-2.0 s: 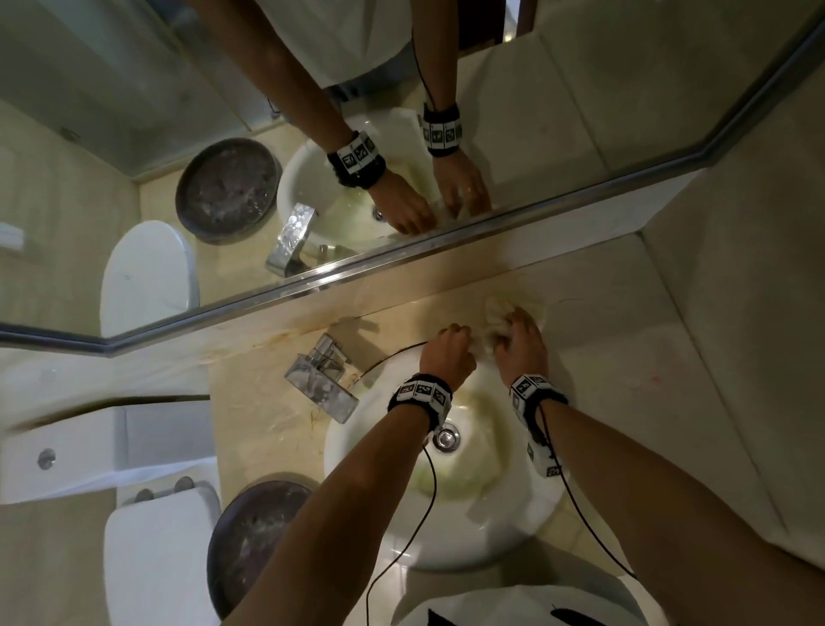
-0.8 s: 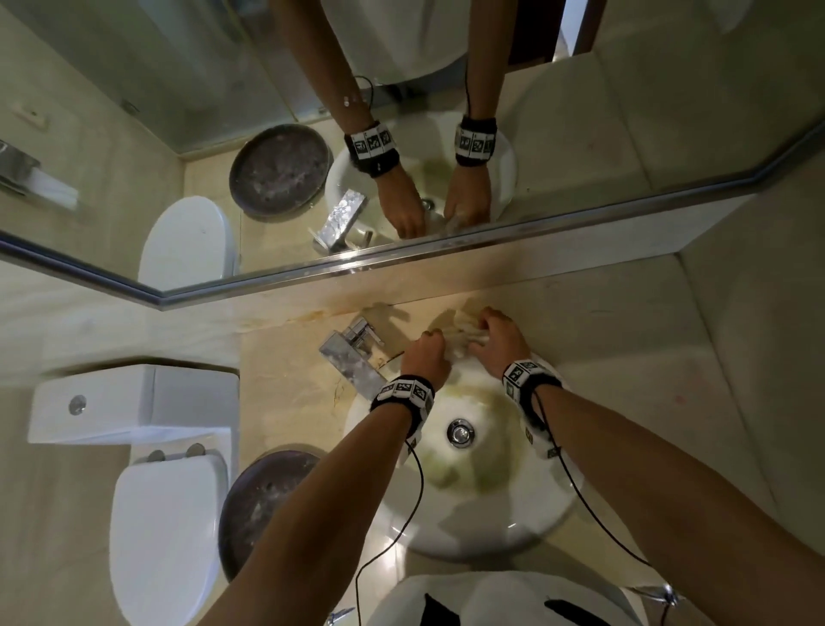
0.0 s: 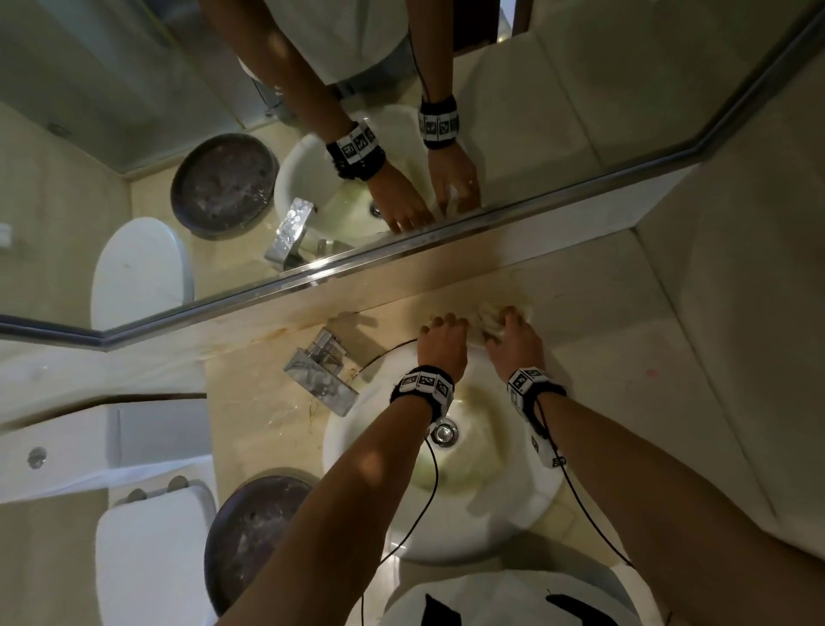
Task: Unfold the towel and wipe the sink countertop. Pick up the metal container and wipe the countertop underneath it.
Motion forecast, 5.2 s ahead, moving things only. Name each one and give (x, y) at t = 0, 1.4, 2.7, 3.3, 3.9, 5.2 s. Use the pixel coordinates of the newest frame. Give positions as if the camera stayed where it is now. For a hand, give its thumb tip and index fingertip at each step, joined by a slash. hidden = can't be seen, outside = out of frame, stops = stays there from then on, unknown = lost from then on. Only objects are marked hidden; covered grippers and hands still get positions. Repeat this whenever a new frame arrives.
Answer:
small cream towel: (485, 320) (485, 313) (384, 334) (417, 327) (385, 429) (263, 403)
round dark metal container: (267, 545) (267, 545) (267, 545) (267, 545) (276, 561) (280, 564)
left hand: (456, 348)/(463, 328) (445, 362)/(455, 333) (372, 369)/(377, 365) (357, 473)/(362, 448) (293, 525)/(289, 511) (245, 434)/(247, 424)
right hand: (490, 342)/(500, 323) (493, 336)/(504, 312) (396, 342)/(392, 343) (403, 367)/(402, 336) (385, 446)/(382, 429) (274, 428)/(262, 426)

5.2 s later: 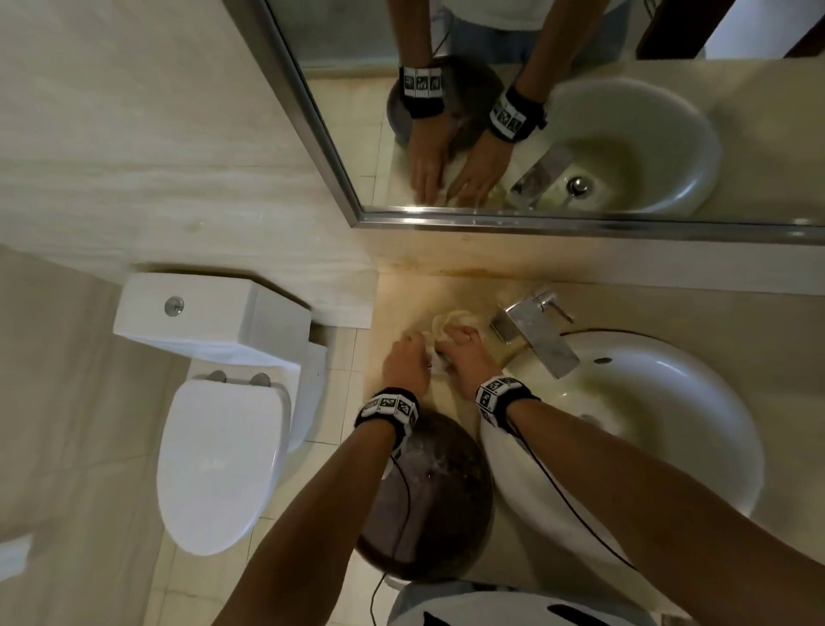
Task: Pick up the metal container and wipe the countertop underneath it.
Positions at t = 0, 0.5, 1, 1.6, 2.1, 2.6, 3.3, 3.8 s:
small cream towel: (447, 334) (402, 318) (437, 288) (575, 277) (580, 304) (555, 324) (507, 362) (486, 362)
left hand: (420, 358)/(421, 349) (374, 330)/(379, 325) (439, 307)/(438, 290) (546, 310)/(527, 306) (551, 319)/(529, 308) (544, 320)/(525, 318) (408, 407)/(407, 380) (393, 413)/(391, 405)
right hand: (455, 363)/(440, 357) (410, 345)/(384, 326) (451, 287)/(455, 281) (585, 294)/(590, 273) (581, 312)/(576, 301) (552, 333)/(552, 331) (535, 409)/(506, 373) (482, 374)/(488, 354)

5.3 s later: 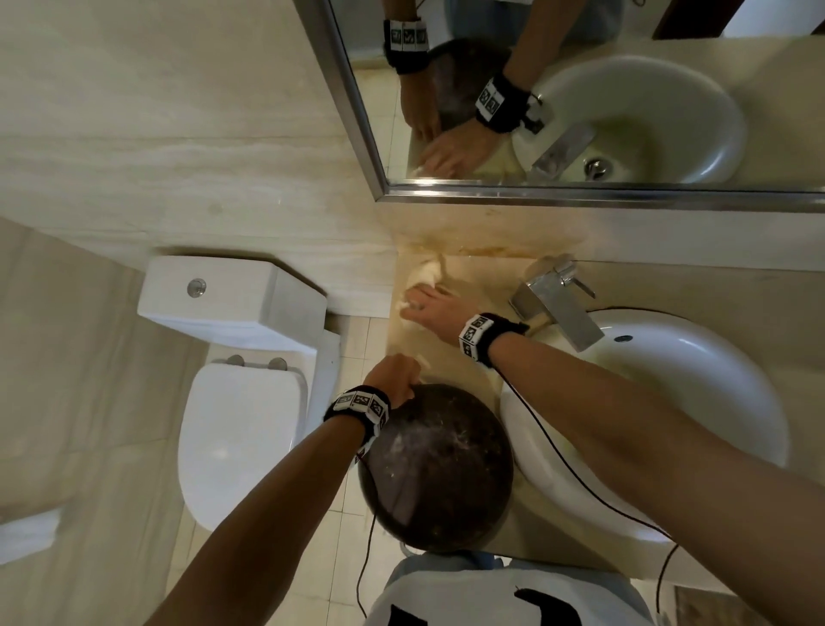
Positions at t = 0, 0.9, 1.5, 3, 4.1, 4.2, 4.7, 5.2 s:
small cream towel: (423, 280) (457, 291) (619, 264) (578, 261) (437, 282) (441, 283) (471, 285) (512, 289)
left hand: (410, 393)/(409, 388) (408, 393)/(406, 388) (535, 288)/(514, 287) (527, 276)/(546, 257) (419, 285)/(424, 278) (420, 292)/(429, 278) (457, 296)/(479, 270) (512, 290)/(534, 261)
right hand: (434, 316)/(405, 310) (454, 299)/(455, 284) (626, 284)/(627, 248) (600, 269)/(590, 282) (542, 298)/(562, 289) (542, 299)/(566, 286) (532, 304)/(557, 285) (528, 304)/(558, 291)

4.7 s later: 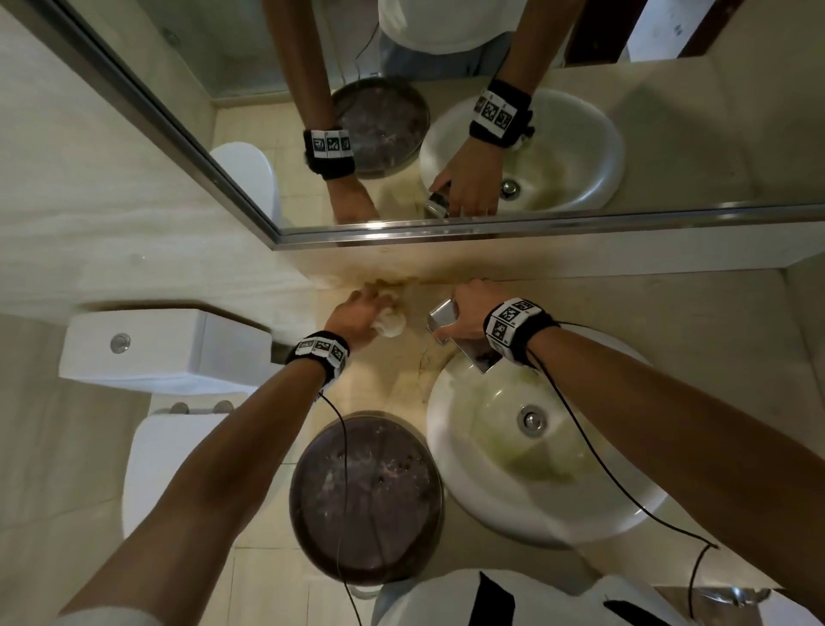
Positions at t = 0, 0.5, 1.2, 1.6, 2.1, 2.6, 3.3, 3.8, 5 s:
small cream towel: (387, 316) (427, 316) (369, 329) (344, 335) (359, 314) (407, 295) (366, 312) (396, 322) (357, 368)
left hand: (374, 329)/(393, 301) (427, 317)/(445, 287) (364, 336)/(356, 316) (339, 327)/(324, 307) (359, 294)/(344, 300) (413, 311)/(410, 292) (357, 308)/(352, 284) (391, 359)/(399, 323) (362, 377)/(351, 339)

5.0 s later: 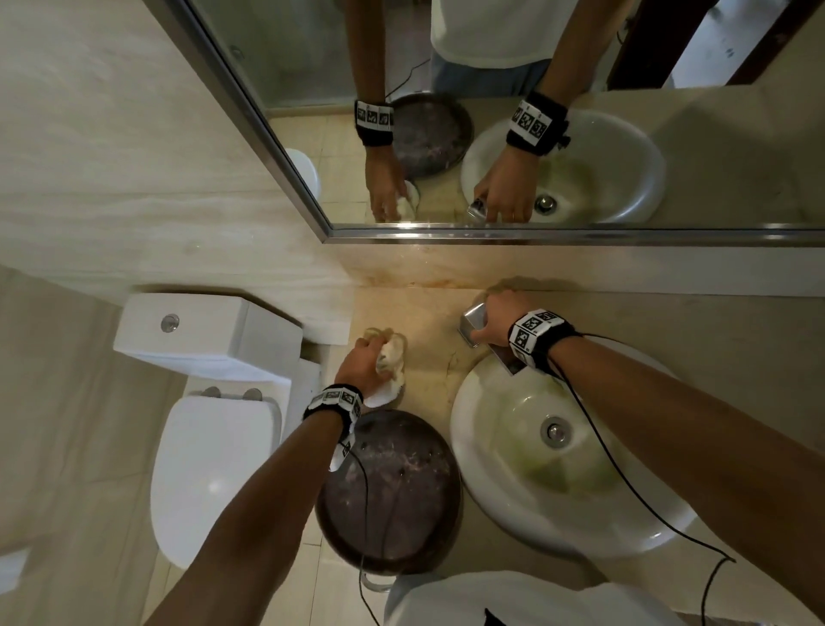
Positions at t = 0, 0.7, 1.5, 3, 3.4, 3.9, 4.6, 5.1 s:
small cream towel: (388, 363) (415, 318) (454, 315) (404, 371) (446, 389) (458, 374) (419, 338) (438, 312)
left hand: (392, 372)/(384, 334) (417, 310)/(410, 289) (450, 320)/(477, 295) (411, 388)/(396, 348) (449, 407)/(445, 360) (453, 391)/(465, 354) (423, 320)/(422, 286) (436, 319)/(438, 295)

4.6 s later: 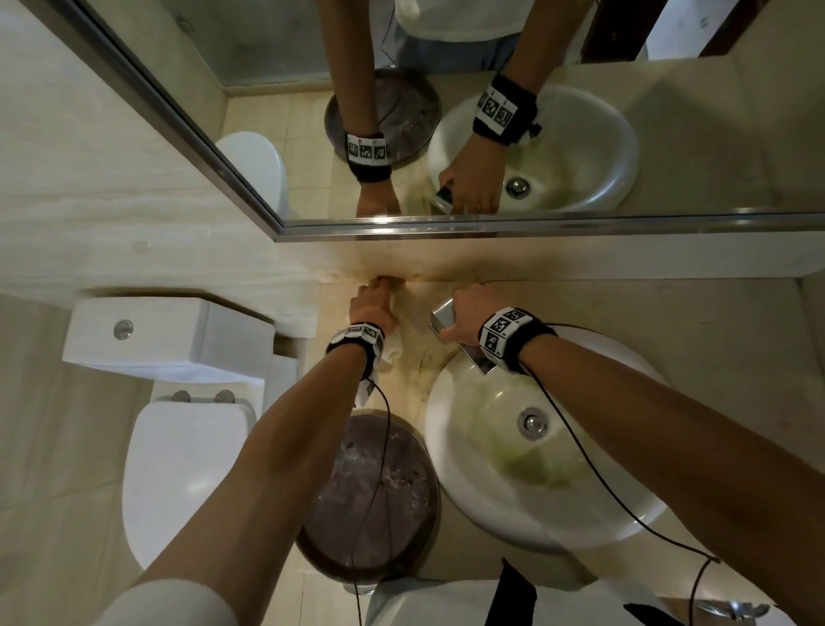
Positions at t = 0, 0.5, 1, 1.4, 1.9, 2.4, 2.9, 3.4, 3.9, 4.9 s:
small cream towel: (389, 336) (408, 308) (405, 320) (423, 316) (413, 309) (451, 285) (438, 287) (489, 300) (463, 290) (661, 324)
left hand: (392, 317)/(391, 281) (406, 316)/(407, 289) (408, 308)/(409, 281) (433, 312)/(448, 276) (403, 344)/(400, 300) (436, 293)/(450, 275) (408, 315)/(428, 301) (418, 306)/(448, 288) (422, 340)/(437, 305) (503, 355)/(484, 353)
right hand: (440, 334)/(457, 309) (440, 331)/(460, 307) (442, 333)/(462, 308) (432, 329)/(463, 316) (445, 274)/(448, 289) (483, 266)/(490, 286) (480, 263)/(460, 288) (528, 316)/(535, 309) (487, 317)/(477, 297) (633, 340)/(643, 312)

